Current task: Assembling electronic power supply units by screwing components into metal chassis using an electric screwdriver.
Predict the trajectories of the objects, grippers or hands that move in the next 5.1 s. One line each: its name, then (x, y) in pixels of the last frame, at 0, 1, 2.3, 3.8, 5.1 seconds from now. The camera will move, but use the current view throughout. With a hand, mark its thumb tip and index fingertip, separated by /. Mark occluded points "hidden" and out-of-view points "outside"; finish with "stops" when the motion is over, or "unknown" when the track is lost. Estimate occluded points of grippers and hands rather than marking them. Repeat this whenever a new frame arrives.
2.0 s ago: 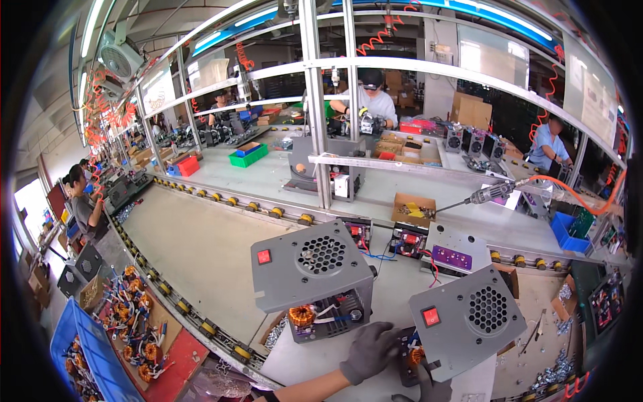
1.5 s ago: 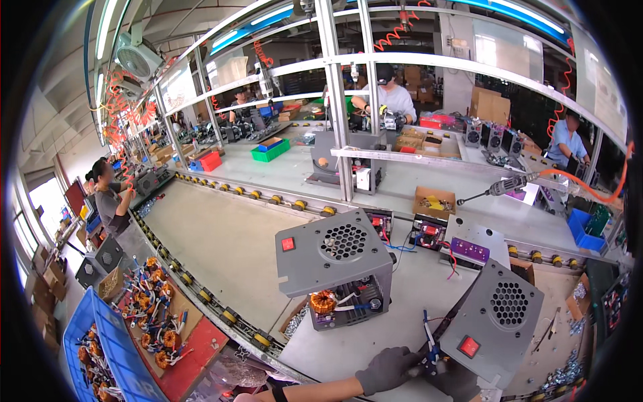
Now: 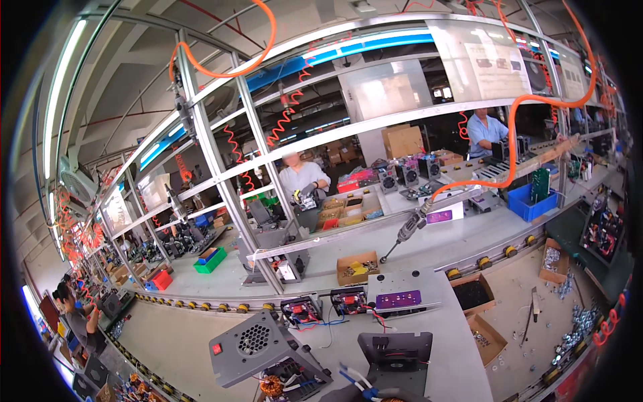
gray power supply chassis: (396, 370) (398, 371) (394, 372) (527, 302) (527, 302)
gray power supply chassis: (266, 357) (266, 357) (266, 357) (266, 357) (388, 371)
copper coil with leads: (387, 398) outside hidden (543, 309) (543, 309)
copper coil with leads: (271, 385) (271, 385) (271, 385) (271, 385) (387, 400)
gray work pallet board: (352, 347) (352, 347) (352, 347) (384, 360) (468, 353)
left hand: outside/(374, 391) outside/(392, 394) (399, 389)/(403, 370) outside outside
right hand: outside/(383, 391) outside outside outside outside/(389, 386)

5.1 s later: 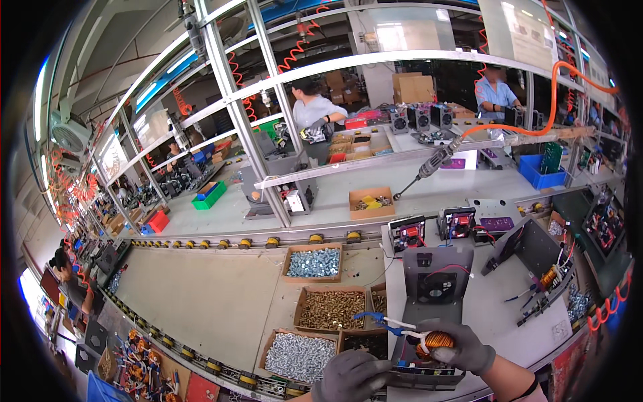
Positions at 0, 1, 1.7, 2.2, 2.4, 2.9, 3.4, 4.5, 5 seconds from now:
gray power supply chassis: (432, 312) (453, 320) (453, 320) (447, 321) (449, 326) (446, 332) (446, 338) (448, 322) (480, 291)
copper coil with leads: (437, 345) (441, 339) (451, 340) (454, 336) (461, 343) (459, 344) (461, 349) (467, 357) (481, 312)
left hand: (387, 380)/(392, 362) (406, 335)/(405, 332) (433, 365)/(448, 338) (447, 358)/(450, 335) (450, 365)/(453, 342) (451, 365)/(454, 340) (450, 369)/(447, 347) (450, 363)/(464, 338) (414, 338)/(411, 335)
right hand: (428, 357)/(421, 330) (431, 357)/(436, 334) (462, 353)/(455, 323) (492, 335)/(487, 311) (497, 333)/(502, 309) (503, 329)/(511, 306) (493, 369)/(490, 355) (492, 369)/(499, 351) (477, 341)/(497, 320)

